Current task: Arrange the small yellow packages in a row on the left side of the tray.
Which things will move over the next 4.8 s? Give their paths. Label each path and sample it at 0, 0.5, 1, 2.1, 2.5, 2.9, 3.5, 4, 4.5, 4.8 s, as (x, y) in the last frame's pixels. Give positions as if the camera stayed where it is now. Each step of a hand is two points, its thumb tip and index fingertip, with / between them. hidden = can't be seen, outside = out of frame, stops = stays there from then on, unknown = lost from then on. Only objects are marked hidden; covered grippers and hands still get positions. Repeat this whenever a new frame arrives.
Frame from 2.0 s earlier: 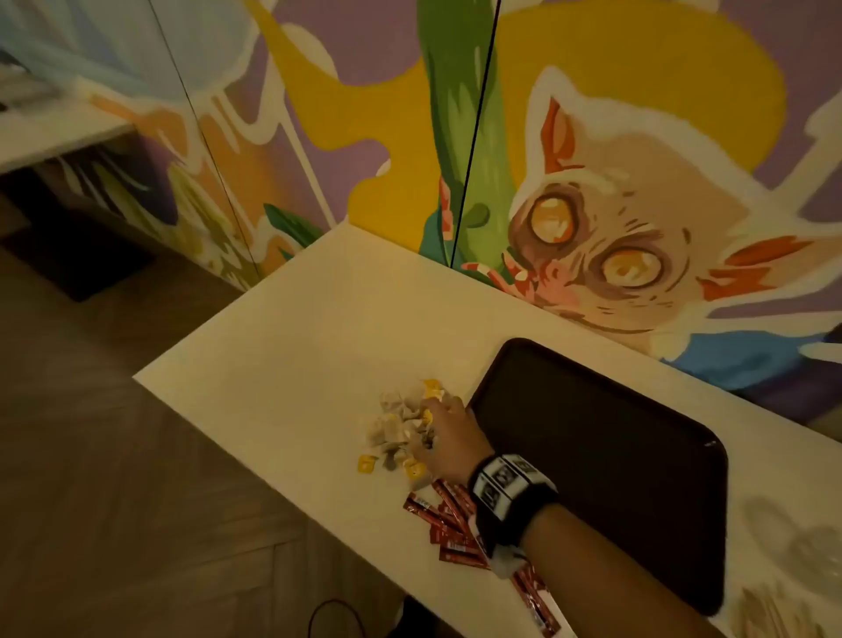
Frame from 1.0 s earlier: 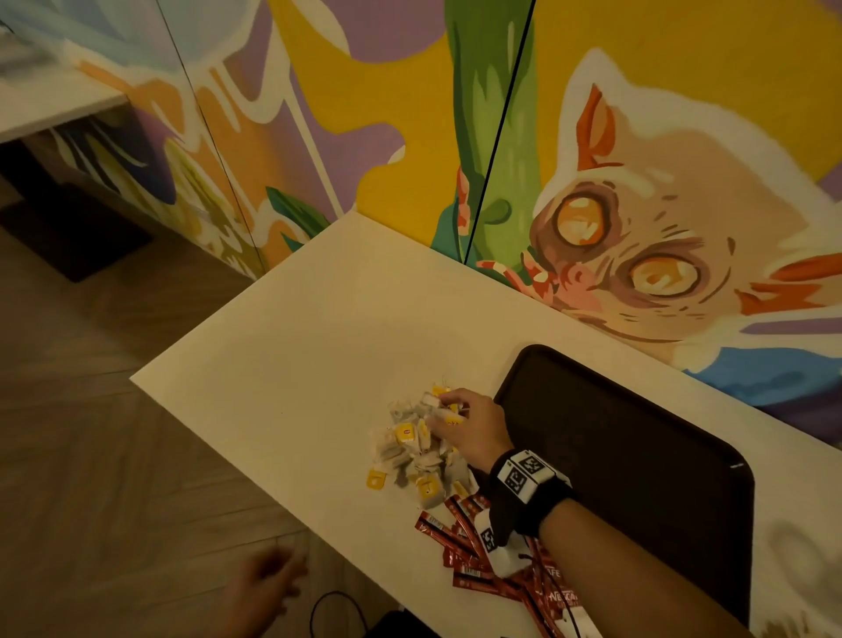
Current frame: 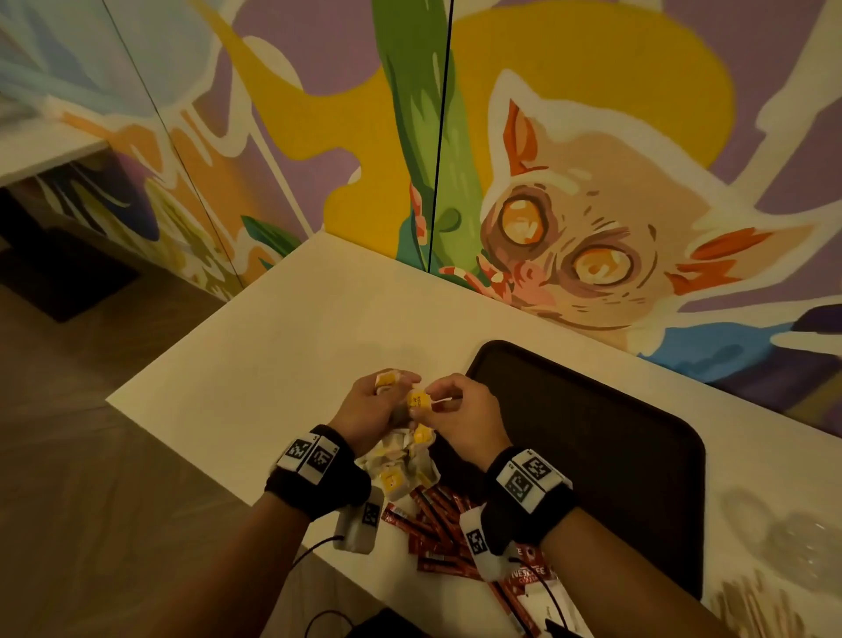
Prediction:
white tea bag with yellow tag: (418, 401) (456, 377) (472, 371) (507, 360) (497, 353) (510, 352) (503, 353) stops
left hand: (408, 379)/(420, 387) (431, 355)/(439, 363) (466, 364)/(468, 363) (505, 347)/(509, 337) (492, 344)/(496, 336) (464, 356)/(468, 358) (448, 374)/(455, 377) (445, 369)/(454, 370) (447, 369)/(453, 369) (460, 373)/(466, 364)
right hand: (412, 409)/(426, 394) (459, 375)/(460, 364) (487, 381)/(486, 377) (506, 359)/(511, 341) (506, 359)/(494, 351) (513, 349)/(512, 348) (505, 350)/(508, 353) (500, 357)/(512, 349) (497, 356)/(519, 345) (495, 344)/(499, 339)

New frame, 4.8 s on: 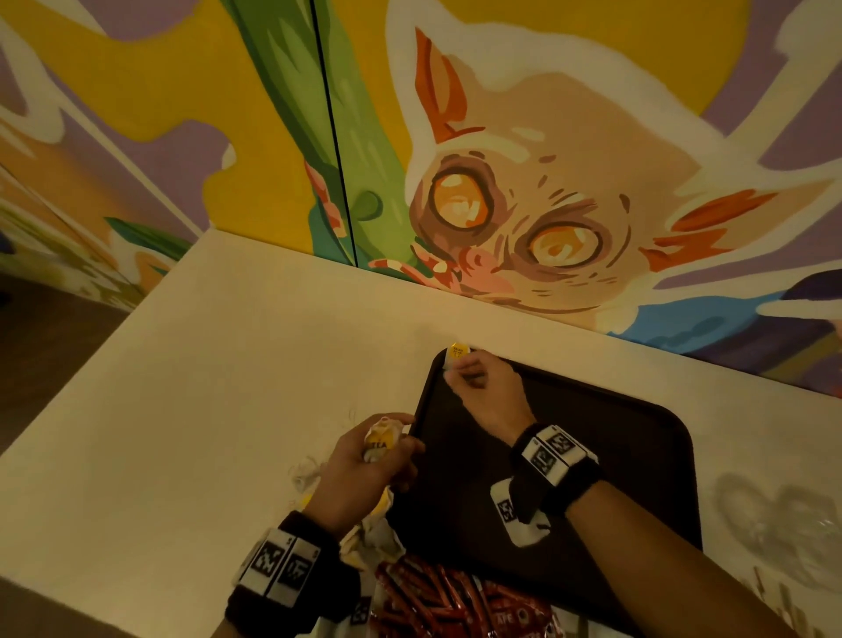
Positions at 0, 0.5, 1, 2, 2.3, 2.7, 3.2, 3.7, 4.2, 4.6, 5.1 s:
white tea bag with yellow tag: hidden (413, 485) (450, 482) (447, 498) (457, 510) (487, 533) (480, 496) (471, 473) (487, 392) (485, 364) (478, 363)
left hand: (406, 439)/(413, 423) (436, 505)/(446, 459) (401, 494)/(430, 471) (446, 483)/(454, 482) (448, 489)/(459, 478) (475, 521)/(488, 507) (471, 496)/(476, 473) (467, 463)/(471, 438) (436, 415)/(450, 416) (406, 418)/(421, 426) (406, 411)/(421, 414)
right hand: (447, 374)/(452, 365) (427, 474)/(421, 472) (465, 477)/(462, 471) (465, 485)/(462, 469) (473, 488)/(468, 472) (475, 490)/(488, 463) (470, 466)/(465, 457) (477, 472)/(463, 458) (489, 390)/(489, 386) (486, 363)/(494, 365) (475, 366)/(481, 364)

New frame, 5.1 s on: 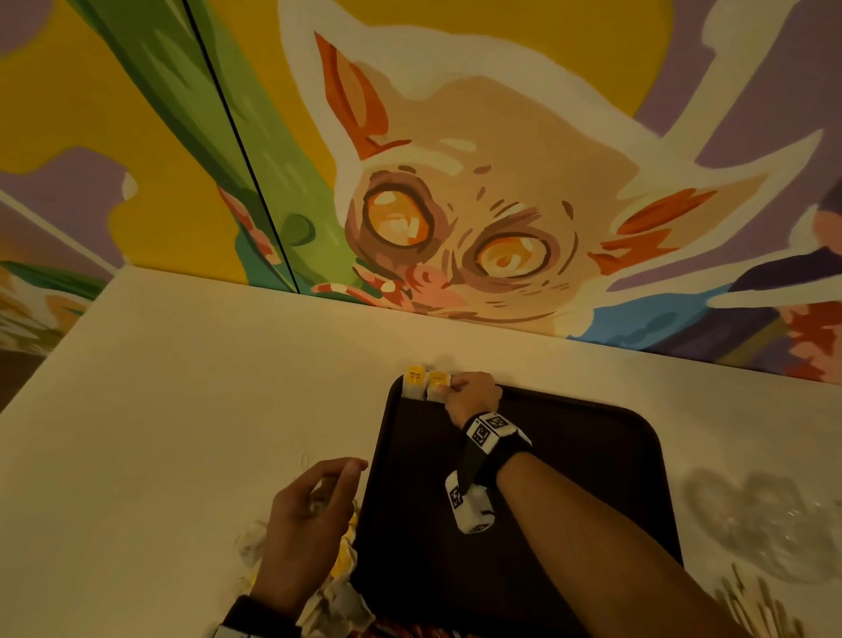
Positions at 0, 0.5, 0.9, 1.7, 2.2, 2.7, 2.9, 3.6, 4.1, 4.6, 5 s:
white tea bag with yellow tag: hidden hidden (390, 532) (430, 601) (451, 600) (480, 611) (479, 613) (491, 611) (486, 545) (451, 518) (426, 432)
left hand: (356, 468)/(372, 469) (373, 482)/(361, 433) (418, 538)/(414, 460) (435, 607)/(460, 559) (395, 572)/(440, 550) (468, 590)/(467, 568) (472, 589)/(470, 567) (473, 593)/(476, 571) (463, 545)/(469, 519) (438, 514)/(443, 484) (376, 476)/(389, 477)
right hand: (435, 389)/(442, 386) (443, 384)/(453, 382) (405, 534)/(395, 514) (467, 573)/(454, 556) (492, 559)/(481, 552) (500, 559)/(485, 545) (501, 561)/(489, 547) (524, 560)/(495, 543) (490, 532)/(484, 517) (457, 514)/(443, 495) (427, 437)/(425, 429)

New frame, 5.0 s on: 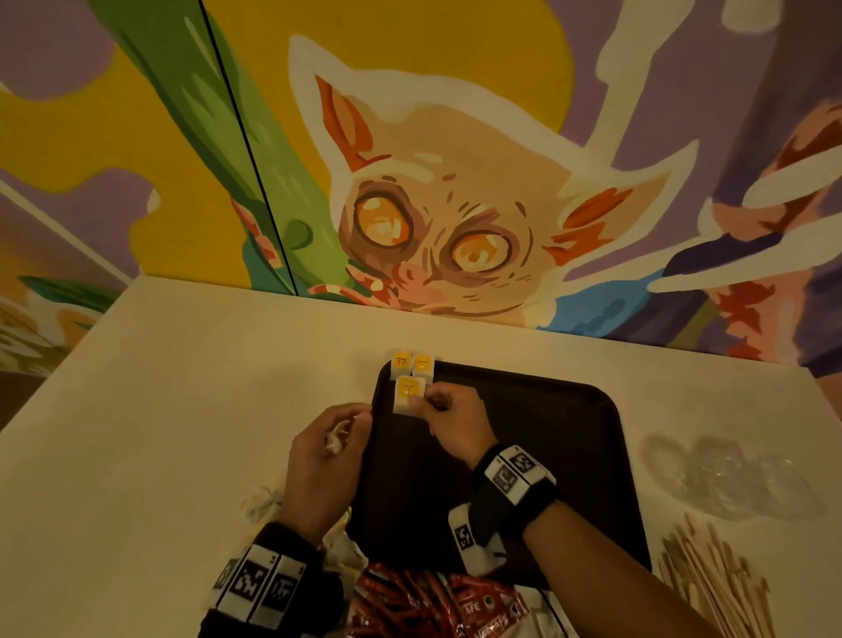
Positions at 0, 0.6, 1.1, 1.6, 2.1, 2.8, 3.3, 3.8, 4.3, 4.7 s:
white tea bag with yellow tag: (409, 395) (398, 378) stops
white tea bag with yellow tag: hidden hidden hidden hidden (348, 474) (367, 488) (364, 505) (379, 510) stops
white tea bag with yellow tag: hidden hidden hidden hidden hidden hidden hidden (324, 476) (330, 511) (336, 508)
left hand: (366, 414)/(376, 411) (346, 431)/(358, 433) (351, 437)/(360, 429) (347, 444)/(343, 402) (378, 478)/(366, 415) (352, 473)/(375, 464) (339, 465)/(371, 466) (307, 458)/(335, 451) (385, 503)/(392, 485) (387, 499)/(392, 499)
right hand: (410, 398)/(409, 394) (399, 383)/(400, 384) (406, 385)/(416, 367) (403, 380)/(408, 371) (367, 471)/(362, 460) (377, 497)/(383, 475) (380, 501)/(373, 496) (396, 501)/(398, 502) (397, 502)/(392, 486) (391, 496)/(384, 487)

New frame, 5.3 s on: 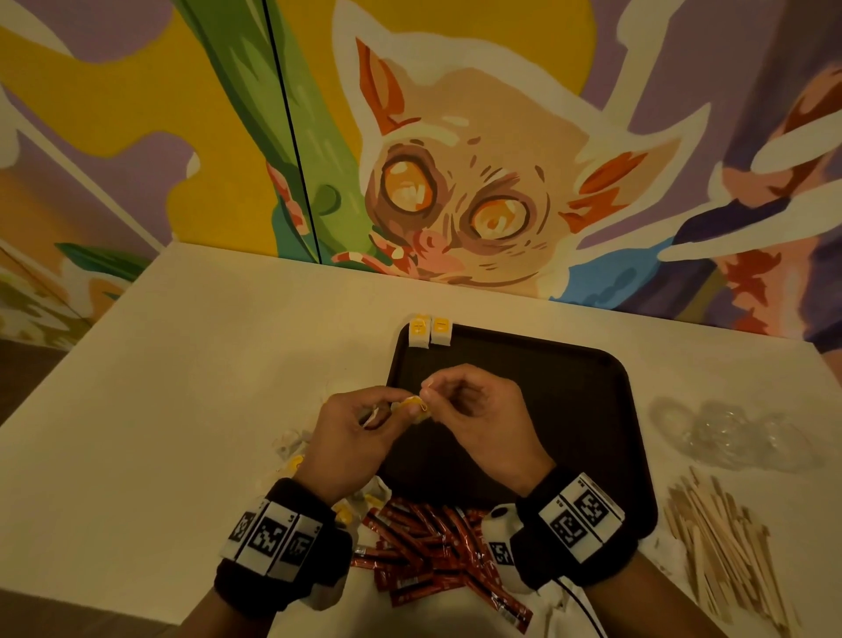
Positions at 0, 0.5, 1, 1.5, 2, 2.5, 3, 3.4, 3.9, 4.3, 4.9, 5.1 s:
white tea bag with yellow tag: (416, 408) (432, 422) (413, 392) (411, 380) (443, 340) stops
white tea bag with yellow tag: (372, 417) (373, 416) (359, 395) (370, 384) (359, 391) (353, 386) (376, 382) (390, 390) (398, 418) (409, 426) (421, 400) (413, 389)
left hand: (417, 405)/(424, 401) (428, 410)/(434, 401) (408, 381)/(406, 370) (408, 366)/(412, 362) (384, 370)/(393, 375) (378, 368)/(387, 374) (374, 382)/(387, 356) (389, 385)/(394, 364) (399, 410)/(405, 408) (410, 417)/(415, 415) (412, 388)/(414, 381) (404, 379)/(406, 373)
right hand: (426, 396)/(423, 385) (433, 380)/(430, 363) (422, 389)/(406, 376) (417, 387)/(412, 387) (445, 339)/(449, 340) (441, 342)/(446, 340) (402, 358)/(399, 356) (397, 397)/(406, 380) (409, 420)/(406, 420) (429, 402)/(417, 402) (423, 392)/(414, 380) (428, 385)/(409, 377)

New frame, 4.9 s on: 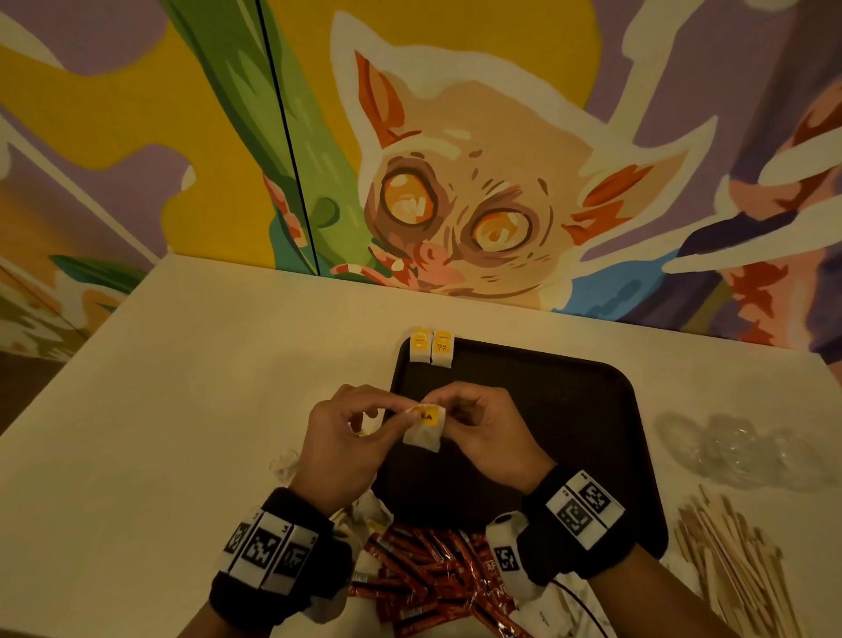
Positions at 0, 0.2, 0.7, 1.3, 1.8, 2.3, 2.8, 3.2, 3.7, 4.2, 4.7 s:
white tea bag with yellow tag: (425, 426) (416, 415) (417, 382) (417, 359) stops
bunch of yellow-tagged tea bags: hidden hidden hidden hidden hidden (340, 518) (343, 509) (321, 499) (309, 486) (317, 475) (322, 454)
left hand: (416, 416)/(418, 408) (408, 406)/(409, 399) (377, 421)/(382, 412) (356, 469)/(364, 463) (352, 472)/(360, 459) (358, 542)/(335, 472) (334, 518)/(334, 505) (320, 504)/(314, 513) (291, 477)/(279, 491) (310, 445)/(330, 445) (324, 440)/(327, 438)
right hand: (427, 417)/(417, 405) (432, 409)/(412, 402) (419, 376)/(416, 374) (419, 356)/(423, 354) (425, 353)/(431, 338) (390, 429)/(388, 420) (360, 529)/(345, 489) (363, 505)/(354, 495) (334, 460)/(334, 459) (318, 453)/(317, 443) (335, 458)/(340, 453)

